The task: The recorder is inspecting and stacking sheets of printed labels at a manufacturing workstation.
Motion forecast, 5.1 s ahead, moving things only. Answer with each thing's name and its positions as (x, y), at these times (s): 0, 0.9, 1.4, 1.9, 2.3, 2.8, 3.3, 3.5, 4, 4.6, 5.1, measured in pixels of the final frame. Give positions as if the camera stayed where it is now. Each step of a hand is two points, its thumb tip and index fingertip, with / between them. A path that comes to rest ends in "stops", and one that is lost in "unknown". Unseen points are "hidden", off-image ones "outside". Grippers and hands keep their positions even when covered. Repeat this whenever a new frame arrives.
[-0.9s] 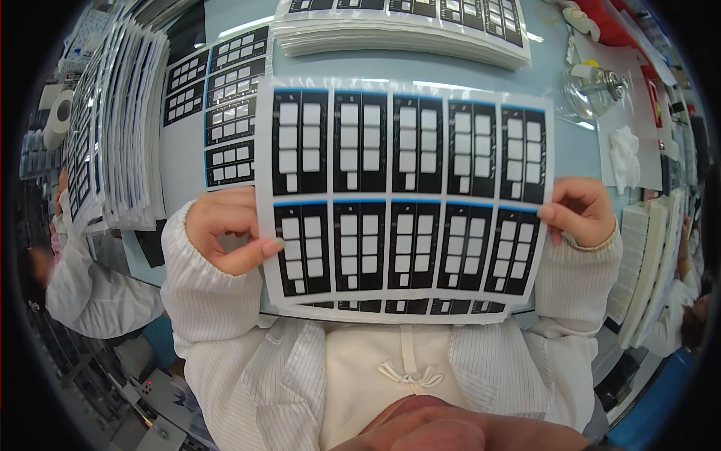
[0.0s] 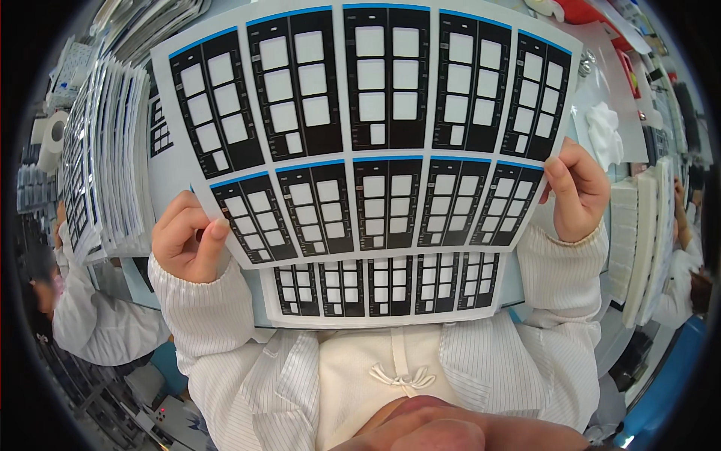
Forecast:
printed sheet of black labels: (389, 153) (362, 165) (359, 169) (363, 171) (371, 171) (378, 172) (379, 174) (380, 173) (385, 164) (379, 24) outside
left hand: (230, 222)/(217, 228) (210, 215)/(207, 229) (213, 210)/(206, 230) (217, 210)/(215, 223) (224, 214)/(218, 226) (230, 216)/(226, 228) (233, 220)/(233, 233) (239, 225)/(235, 236) (247, 228)/(237, 238) (236, 199)/(240, 211) (230, 189)/(234, 201)
right hand: (551, 162)/(547, 172) (525, 159)/(522, 179) (514, 163)/(516, 185) (517, 163)/(516, 183) (521, 162)/(521, 181) (528, 158)/(528, 178) (531, 156)/(531, 172) (532, 155)/(532, 171) (539, 149)/(531, 152) (514, 5)/outside outside

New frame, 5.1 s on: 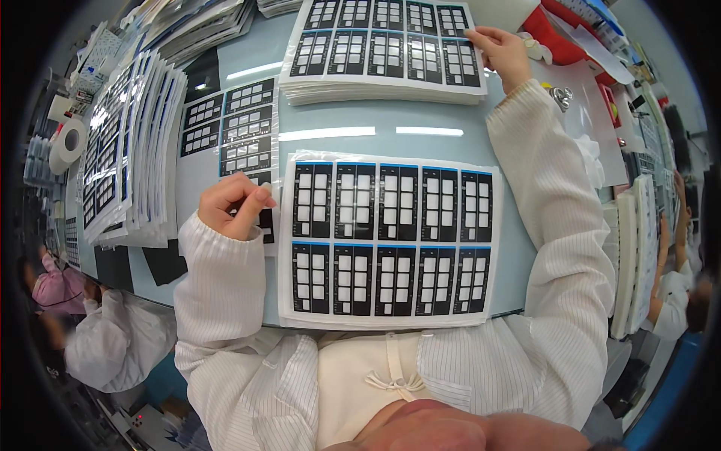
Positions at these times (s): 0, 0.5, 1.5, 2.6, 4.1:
printed sheet of black labels: (393, 241) (393, 241) (393, 241) (393, 241) (400, 227)
clear plastic protective film: (392, 239) (392, 239) (392, 239) (424, 214) (307, 317)
left hand: (266, 192)/(265, 205) (382, 220)/(379, 203) (464, 191)/(481, 161) (437, 226)/(443, 227) (223, 323)/(213, 334)
right hand: (470, 34)/(474, 33) (490, 199)/(490, 167) (490, 181)/(497, 173) (484, 165)/(483, 168) (492, 159)/(493, 160)

